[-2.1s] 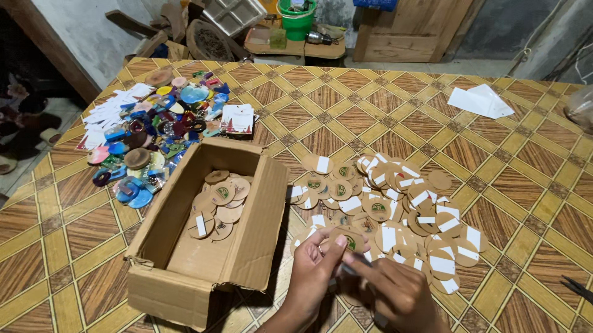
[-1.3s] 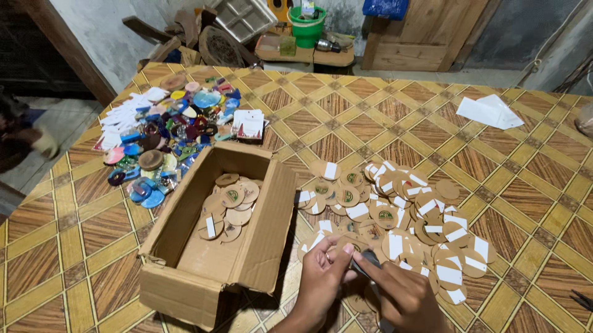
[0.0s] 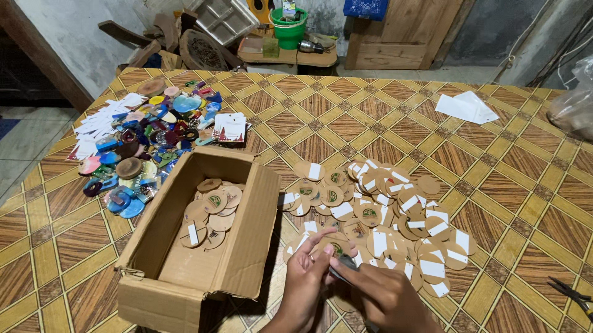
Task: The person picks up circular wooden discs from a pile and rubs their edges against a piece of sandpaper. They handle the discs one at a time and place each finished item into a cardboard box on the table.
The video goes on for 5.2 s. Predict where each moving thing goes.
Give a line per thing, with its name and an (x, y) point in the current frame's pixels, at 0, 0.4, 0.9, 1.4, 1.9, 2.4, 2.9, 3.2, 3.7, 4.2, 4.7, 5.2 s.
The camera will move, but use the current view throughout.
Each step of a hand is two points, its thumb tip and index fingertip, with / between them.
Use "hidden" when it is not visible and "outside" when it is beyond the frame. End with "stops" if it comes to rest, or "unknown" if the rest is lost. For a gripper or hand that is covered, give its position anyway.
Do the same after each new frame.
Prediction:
folded grey sandpaper: (345, 265) (346, 264) (345, 262) (371, 252) (371, 254) (374, 257) (371, 257) (371, 257) (366, 245) (372, 249) (372, 248) (374, 253)
wooden disc with green logo: (335, 250) (334, 250) (332, 249) (343, 255) (345, 254) (348, 259) (347, 262) (349, 265) (351, 264) (342, 249) (349, 256) (349, 258)
left hand: (334, 247)/(335, 230) (333, 248)/(335, 230) (332, 249)/(331, 229) (345, 257)/(349, 242) (347, 256)/(354, 245) (350, 259)/(357, 257) (351, 262)/(357, 262) (353, 264)/(360, 264) (354, 263)/(360, 262) (343, 251)/(352, 248) (329, 267)/(346, 245) (331, 273)/(350, 246)
right hand: (355, 283)/(339, 261) (359, 280)/(340, 260) (357, 279)/(339, 257) (366, 259)/(357, 233) (375, 255)/(359, 256) (374, 257)/(382, 288) (373, 258)/(372, 276) (370, 261)/(355, 245) (370, 264)/(358, 241) (375, 265)/(365, 239) (370, 270)/(363, 244) (376, 273)/(365, 253)

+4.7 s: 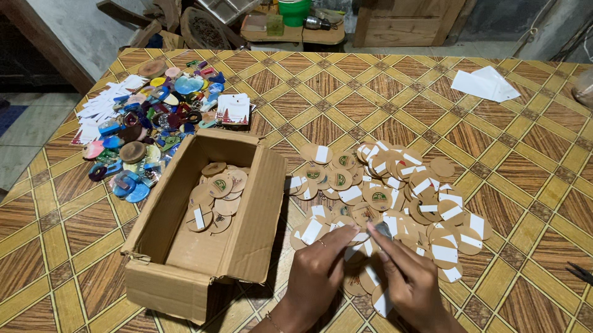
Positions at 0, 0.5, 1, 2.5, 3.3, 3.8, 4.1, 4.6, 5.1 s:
folded grey sandpaper: (382, 232) (384, 237) (388, 238) (387, 252) (398, 249) (385, 237) (380, 242) (381, 233) (377, 234)
left hand: (337, 251)/(355, 229) (339, 257)/(359, 230) (341, 258)/(362, 234) (354, 238)/(348, 232) (366, 243)/(360, 247) (361, 243)/(360, 231) (355, 237)/(354, 233) (358, 238)/(355, 234) (353, 234)/(353, 231)
right hand: (380, 254)/(373, 228) (386, 257)/(374, 238) (392, 258)/(376, 234) (378, 253)/(366, 233) (377, 244)/(366, 228) (374, 242)/(365, 220) (367, 250)/(360, 221) (370, 247)/(364, 225) (357, 264)/(360, 223)

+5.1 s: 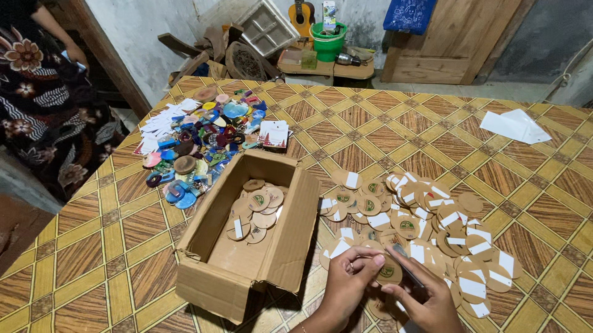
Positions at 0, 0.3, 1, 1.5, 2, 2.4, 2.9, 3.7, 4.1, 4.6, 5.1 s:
folded grey sandpaper: (405, 260) (405, 260) (407, 259) (409, 259) (407, 258) (407, 257) (407, 257) (415, 266) (414, 262) (412, 264) (420, 277)
left hand: (382, 258)/(381, 255) (384, 261)/(384, 252) (381, 258)/(380, 257) (384, 259)/(383, 257) (383, 261)/(379, 260) (386, 261)/(389, 249) (384, 260)/(389, 252) (389, 266)/(386, 267) (392, 270)/(391, 266) (386, 264)/(379, 263) (384, 263)/(383, 259)
right hand: (384, 288)/(389, 248) (385, 288)/(389, 250) (388, 283)/(392, 249) (390, 282)/(393, 248) (394, 277)/(393, 248) (392, 278)/(391, 247) (390, 279)/(391, 246) (401, 272)/(396, 259) (400, 270)/(396, 255) (394, 272)/(392, 256) (397, 270)/(394, 268)

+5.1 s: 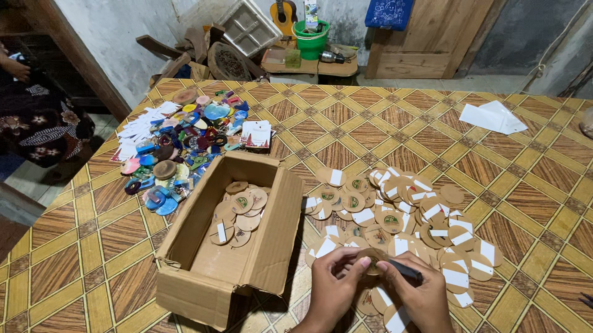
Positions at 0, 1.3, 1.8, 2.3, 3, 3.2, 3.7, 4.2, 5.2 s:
folded grey sandpaper: (404, 271) (374, 261) (400, 248) (400, 247) (399, 249) (400, 248) (433, 237) (447, 235) (394, 251)
wooden disc with green logo: (372, 261) (365, 266) (373, 258) (352, 245) (228, 217) (239, 239) stops
left hand: (369, 259)/(368, 255) (370, 263)/(373, 264) (371, 263)/(374, 250) (344, 241)/(343, 233) (227, 219)/(218, 222) (212, 208)/(219, 203) (346, 273)/(358, 214) (393, 266)/(411, 248) (374, 252)/(371, 237)
right hand: (382, 265)/(379, 264) (381, 278)/(369, 248) (408, 268)/(390, 232) (396, 256)/(385, 235) (395, 257)/(382, 237) (396, 256)/(385, 236) (428, 247)/(421, 224) (440, 247)/(442, 220) (388, 263)/(386, 239)

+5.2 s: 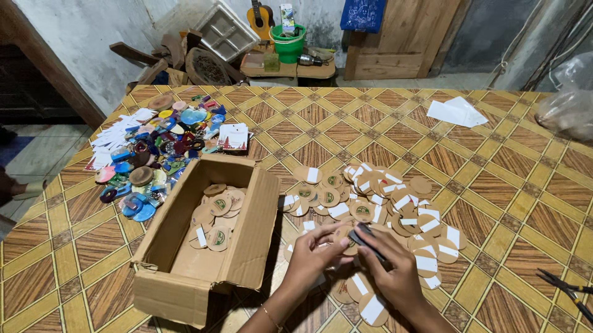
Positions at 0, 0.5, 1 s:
folded grey sandpaper: (365, 239) (350, 245) (354, 247)
wooden disc with green logo: (346, 240) (336, 247) (333, 244)
right hand: (360, 251)/(358, 228) (351, 260)/(338, 237) (352, 262)/(347, 231)

